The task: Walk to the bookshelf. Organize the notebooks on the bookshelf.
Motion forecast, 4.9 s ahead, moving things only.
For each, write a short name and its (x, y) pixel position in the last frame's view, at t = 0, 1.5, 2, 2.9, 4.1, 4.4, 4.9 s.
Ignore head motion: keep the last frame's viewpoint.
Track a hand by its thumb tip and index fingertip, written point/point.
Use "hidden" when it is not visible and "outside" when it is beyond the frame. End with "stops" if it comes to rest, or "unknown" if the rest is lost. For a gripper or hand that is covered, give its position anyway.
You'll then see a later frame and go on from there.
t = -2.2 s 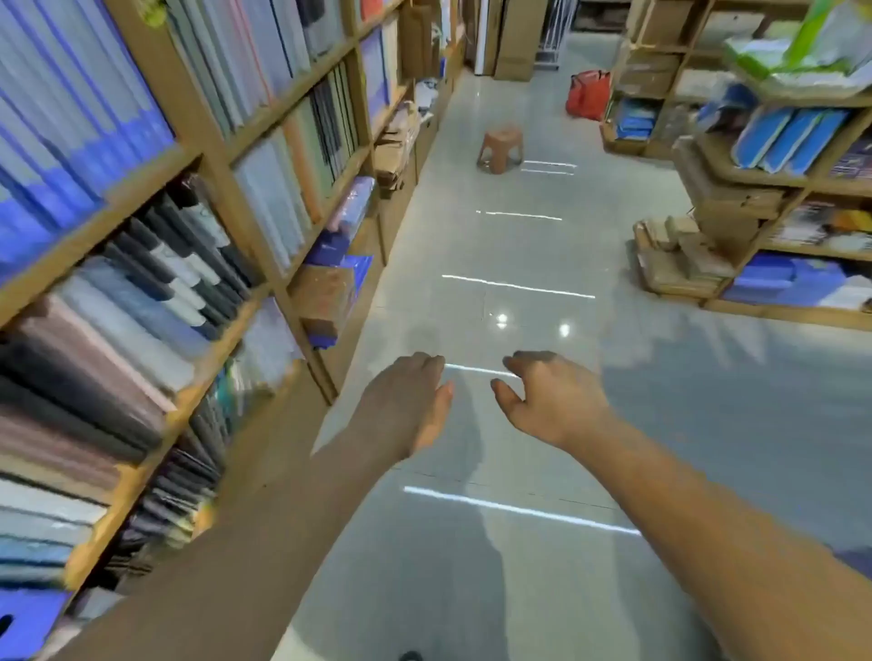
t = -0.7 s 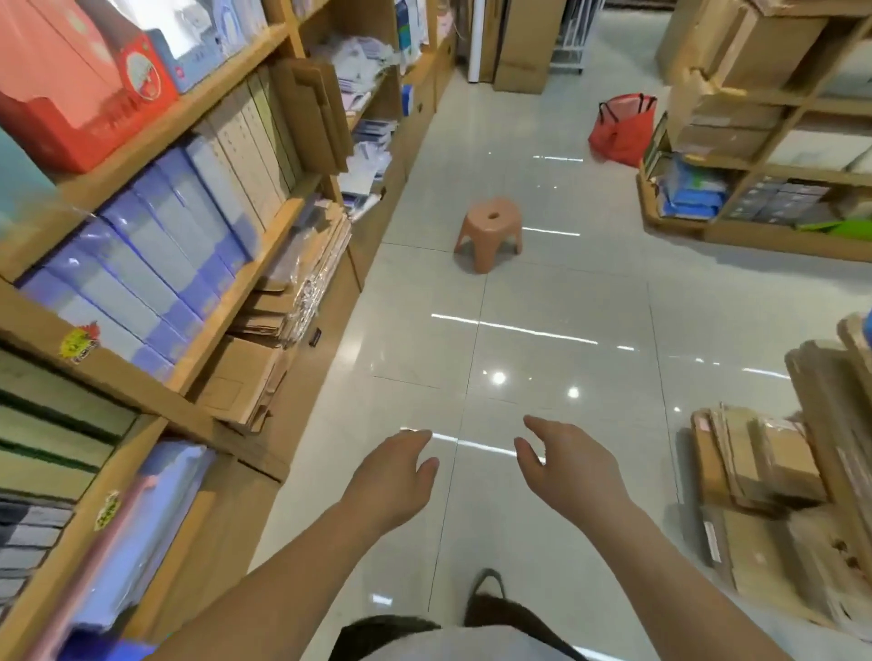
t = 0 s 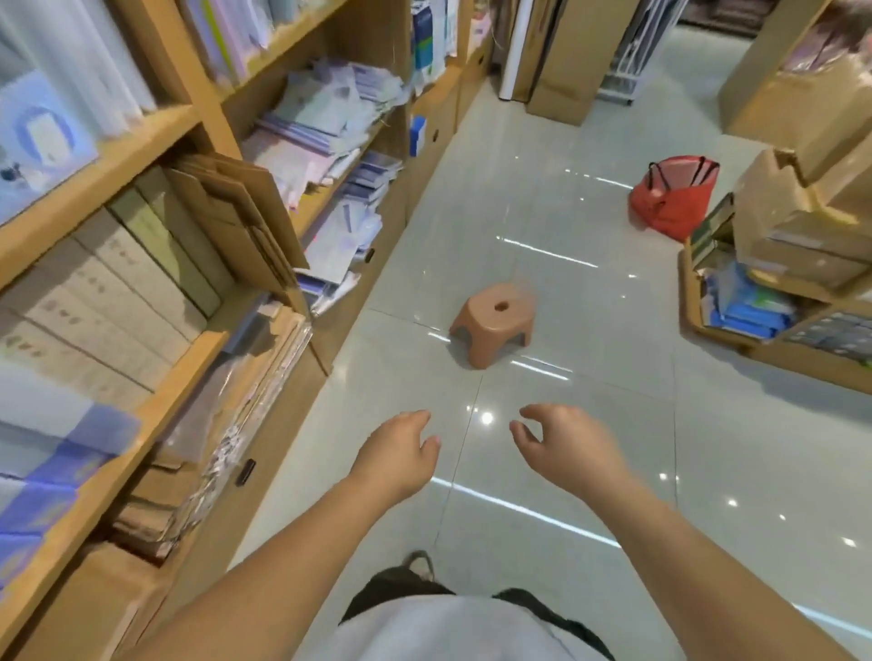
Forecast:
lavender notebook with purple ribbon: hidden (244, 193) (244, 193) (239, 185) (289, 120) (292, 140) (304, 123)
blue notebook with orange ribbon: hidden hidden (320, 157) (271, 189) (306, 149) (315, 142) (329, 131)
left hand: (434, 435)/(424, 417) (376, 77)/(382, 83) (372, 159)/(374, 168) (277, 201)/(254, 187) (283, 182)/(258, 187) (294, 178)/(290, 175) (289, 204)/(262, 210)
right hand: (514, 421)/(521, 416) (394, 49)/(397, 59) (386, 157)/(393, 160) (320, 159)/(298, 151) (323, 163)/(294, 151) (326, 148)/(300, 144) (317, 173)/(281, 171)

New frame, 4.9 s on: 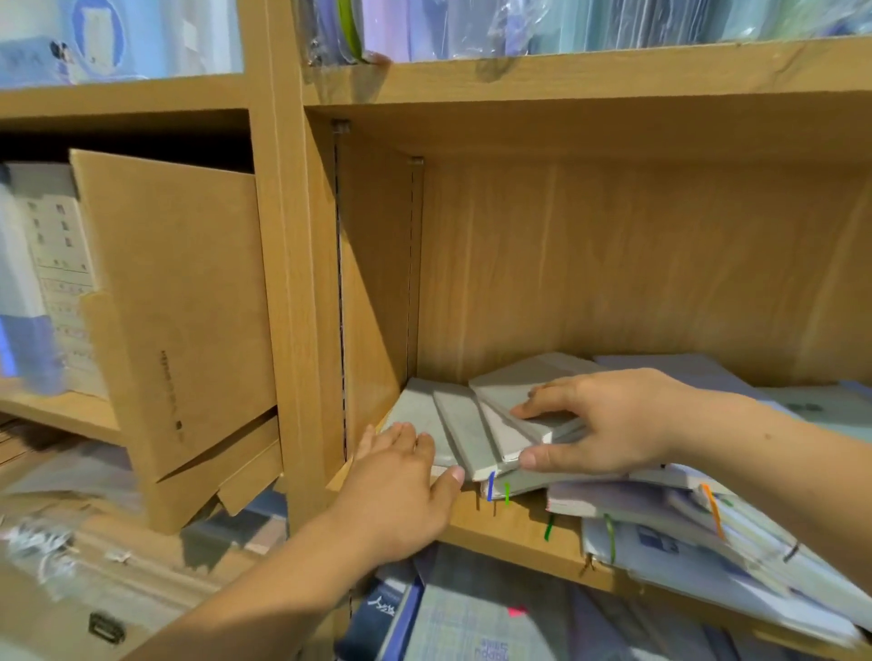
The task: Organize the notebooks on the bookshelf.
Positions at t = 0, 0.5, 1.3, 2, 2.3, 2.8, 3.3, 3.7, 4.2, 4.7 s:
lavender notebook with purple ribbon: (674, 371) (674, 371) (674, 371) (674, 371) (674, 371) (674, 371) (674, 371) (736, 448) (672, 424) (672, 424)
blue notebook with orange ribbon: (688, 477) (688, 477) (688, 477) (688, 477) (688, 477) (688, 477) (688, 477) (861, 511) outside outside
bunch of grey notebooks: (490, 416) (475, 445) (449, 469) (565, 305) (823, 229) outside (857, 414) outside stops
small pale notebook with lime ribbon: (545, 480) (551, 457) (563, 410) (665, 420) outside outside (728, 407) (767, 411) (796, 413) (796, 413)
large pink notebook: (627, 504) (627, 504) (627, 504) (627, 504) (627, 504) (627, 504) (627, 504) (612, 484) (594, 461) (609, 445)
left hand: (457, 463)/(433, 429) (391, 502)/(388, 485) (461, 500)/(446, 490) (552, 315)/(513, 261) (802, 239)/(693, 202) outside (642, 426)/(617, 391) (689, 441)/(692, 398) (584, 408)/(585, 380) (601, 461)/(585, 469)
right hand: (522, 458)/(504, 406) (497, 523)/(485, 446) (491, 577)/(457, 460) (686, 353)/(637, 304) outside outside outside/(869, 420) outside/(852, 432) (741, 526)/(704, 424) (771, 520)/(735, 476)

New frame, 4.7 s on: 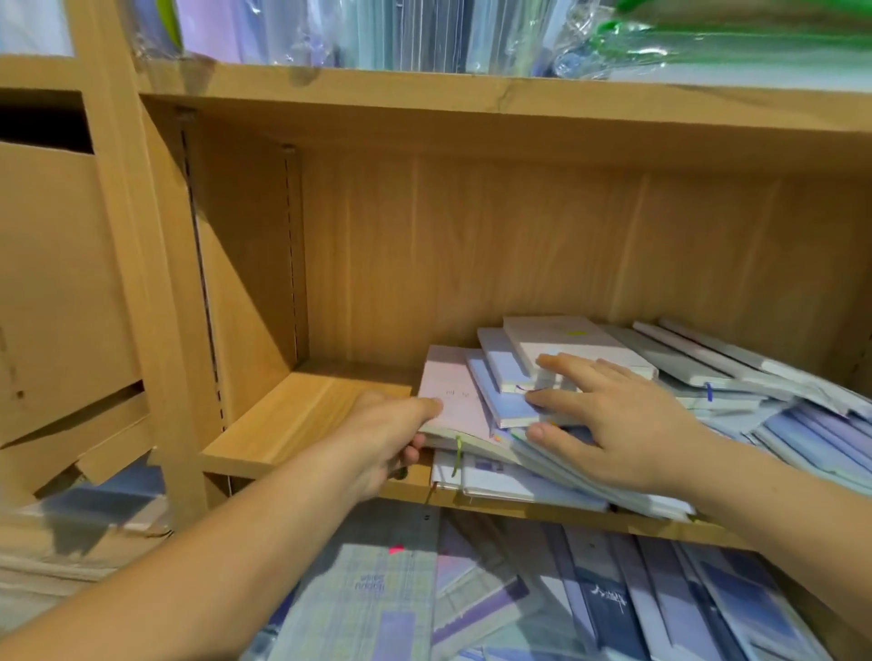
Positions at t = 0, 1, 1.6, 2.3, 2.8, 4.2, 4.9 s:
lavender notebook with purple ribbon: (508, 361) (508, 361) (508, 361) (508, 361) hidden (538, 336) (488, 363)
blue notebook with orange ribbon: (501, 398) (501, 398) (501, 398) (501, 398) hidden (545, 365) (479, 379)
small pale notebook with lime ribbon: (572, 346) (572, 346) (572, 346) (572, 346) (572, 346) hidden (533, 343)
large pink notebook: (456, 395) (325, 424) (313, 411) (296, 411) stops
slim lavender notebook: hidden (388, 403) (373, 426) (638, 295) (841, 357) (783, 359) (783, 359)
stack of blue Ferris wheel notebooks: (599, 484) (599, 484) (599, 484) (599, 484) (599, 484) (599, 484) (596, 460)
left hand: (437, 404)/(429, 413) (225, 433)/(239, 439) (301, 467)/(316, 429) (598, 324)/(576, 298) (668, 358)/(661, 339) (518, 320)/(499, 318) (550, 405)/(532, 396)
right hand: (533, 426)/(531, 404) (373, 455)/(407, 434) (412, 435)/(420, 425) (698, 303)/(671, 282) (845, 405)/(824, 357) (547, 389)/(557, 301) (536, 383)/(494, 352)

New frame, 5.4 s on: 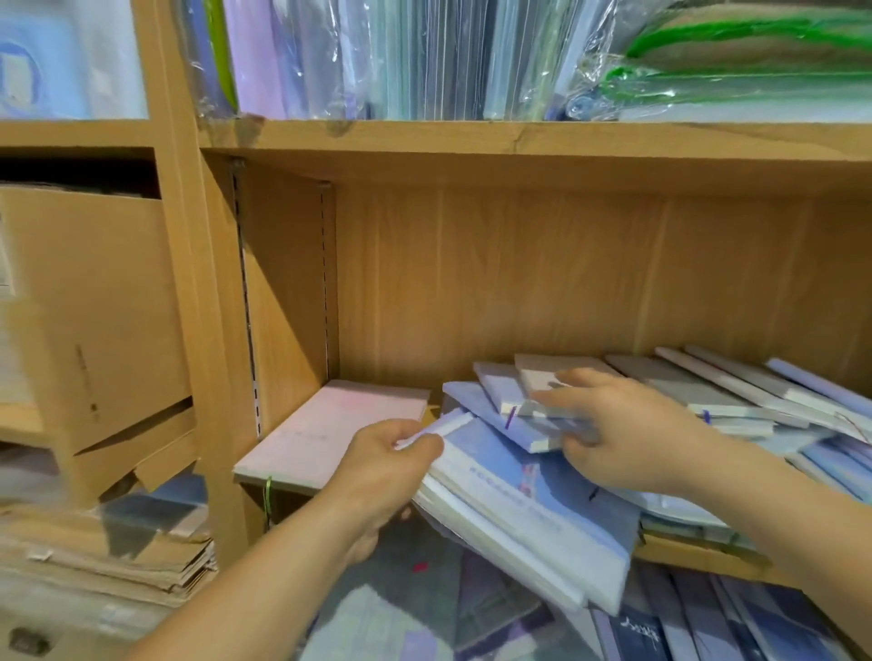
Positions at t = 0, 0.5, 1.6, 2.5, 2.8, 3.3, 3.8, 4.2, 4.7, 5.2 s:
lavender notebook with purple ribbon: (507, 388) (498, 382) (499, 409) stops
blue notebook with orange ribbon: (497, 416) (470, 404) (474, 435) (474, 435) (474, 435) (474, 435) (474, 435) (516, 439) (430, 393) (499, 347)
small pale notebook with lime ribbon: (559, 375) (571, 393) (571, 393) (571, 393) (571, 393) (571, 393) (571, 393) (551, 390) (547, 384) (597, 316)
stack of blue Ferris wheel notebooks: (531, 504) (562, 529) (349, 443) (352, 407) stops
blue notebook with green ribbon: (459, 456) (459, 456) (459, 456) (459, 456) (459, 456) (459, 456) (469, 474) (552, 484) (445, 455) (506, 399)
left hand: (442, 442)/(441, 439) (487, 471)/(461, 447) (280, 494)/(282, 452) (298, 467)/(300, 437) (307, 459)/(312, 440) (462, 483)/(431, 482) (469, 463)/(456, 481) (530, 439)/(522, 432) (404, 377)/(394, 339) (455, 353)/(476, 326)
right hand: (561, 432)/(525, 390) (509, 434)/(482, 427) (338, 523)/(394, 433) (337, 463)/(375, 451) (419, 445)/(429, 424) (514, 486)/(517, 460) (511, 484)/(514, 429) (558, 432)/(549, 399) (559, 408)/(524, 371) (684, 332)/(618, 308)

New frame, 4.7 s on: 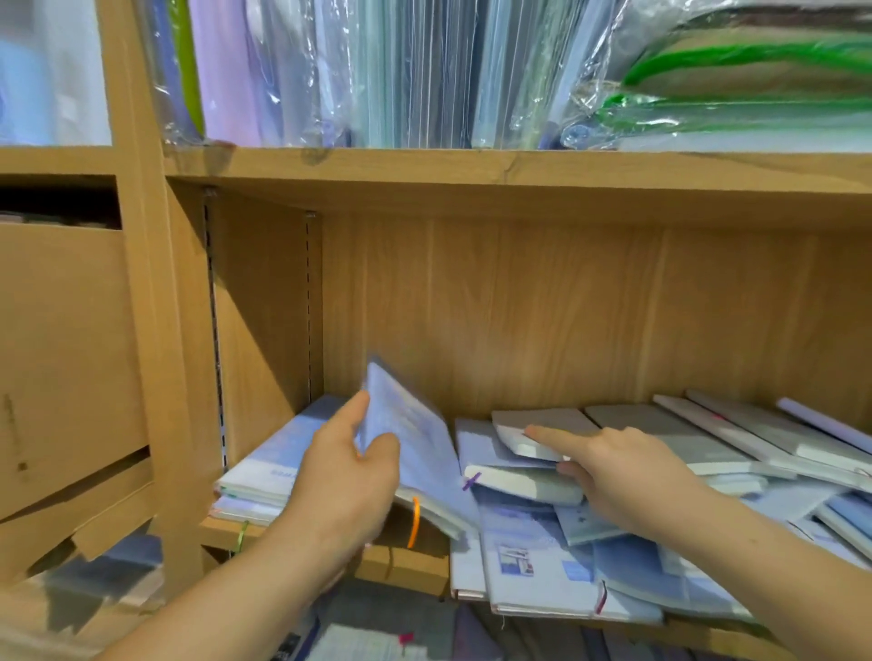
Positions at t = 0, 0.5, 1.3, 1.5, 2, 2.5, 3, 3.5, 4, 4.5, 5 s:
lavender notebook with purple ribbon: (507, 461) (507, 461) (514, 463) (515, 463) (499, 460) (521, 415) (816, 360) outside stops
blue notebook with orange ribbon: (416, 443) (491, 394) (774, 420) (666, 430) (608, 434) (597, 469) (567, 467) (539, 465) stops
small pale notebook with lime ribbon: (545, 431) (600, 360) outside outside hidden hidden hidden hidden hidden hidden hidden
blue notebook with green ribbon: (433, 511) (501, 451) (773, 437) (773, 437) (773, 437) (773, 437) (773, 437) (717, 434) (747, 451) stops
pair of white and lavender picture notebooks: (538, 566) (538, 566) (538, 566) (538, 566) (538, 566) (538, 566) (538, 566) (538, 566) (507, 562) (522, 547) (444, 404)
left hand: (385, 428)/(376, 382) (441, 402)/(464, 372) (660, 415)/(662, 446) (544, 463)/(533, 491) (475, 472)/(463, 476) (473, 429)/(483, 436) (742, 369)/(749, 389) (471, 506)/(467, 532) (474, 565)/(453, 565) (478, 520)/(466, 523) (382, 408)/(403, 405)
right hand: (558, 459)/(519, 416) (697, 379)/(622, 351) outside (730, 436)/(704, 414) (612, 465)/(615, 448) (617, 504)/(609, 431) (860, 405)/(836, 370) (708, 447)/(694, 413) (584, 626)/(542, 492) (595, 546)/(587, 471) (582, 431)/(558, 413)

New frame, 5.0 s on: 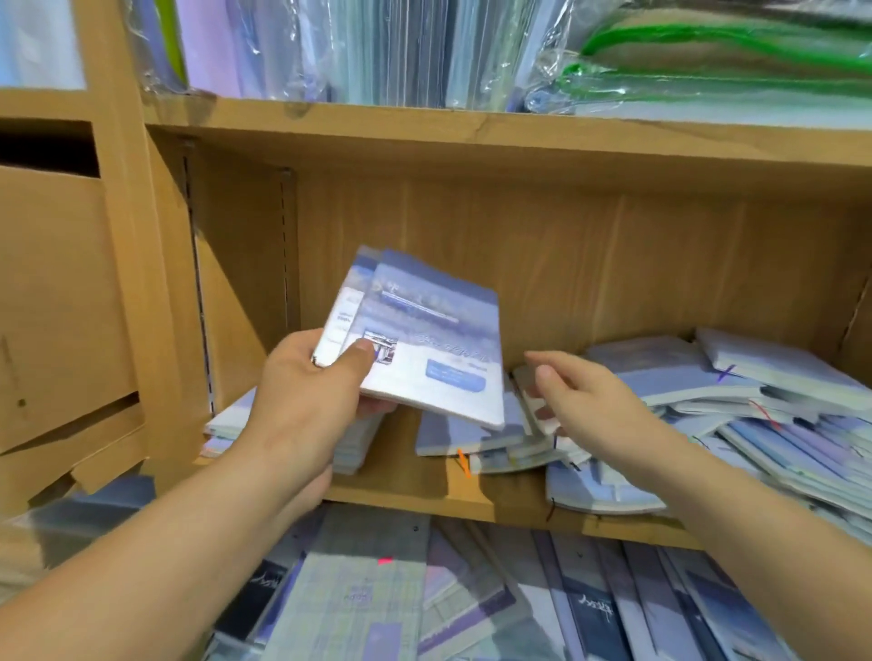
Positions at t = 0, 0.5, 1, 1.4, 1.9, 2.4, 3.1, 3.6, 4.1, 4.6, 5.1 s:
pair of white and lavender picture notebooks: (420, 337) (522, 408) (474, 415) stops
sky-blue cloud notebook: (606, 491) (606, 491) (661, 495) (682, 437) (616, 508) (629, 497) (634, 441) (681, 426) (452, 375) (305, 344) (301, 393)
left hand: (364, 344)/(383, 341) (478, 429)/(457, 450) (611, 497)/(588, 489) (631, 412)/(607, 414) (594, 505)/(592, 533) (597, 508)/(582, 501) (568, 424)/(571, 424) (563, 359)/(600, 369) (330, 412)/(351, 422) (208, 348)/(220, 358) (253, 416)/(242, 429)
right hand: (538, 366)/(519, 353) (683, 477)/(666, 441) (721, 521)/(701, 457) (722, 486)/(708, 412) (690, 532)/(657, 464) (709, 479)/(658, 446) (740, 446)/(722, 442) outside (536, 405)/(549, 370) (323, 391)/(348, 365) (298, 436)/(335, 418)

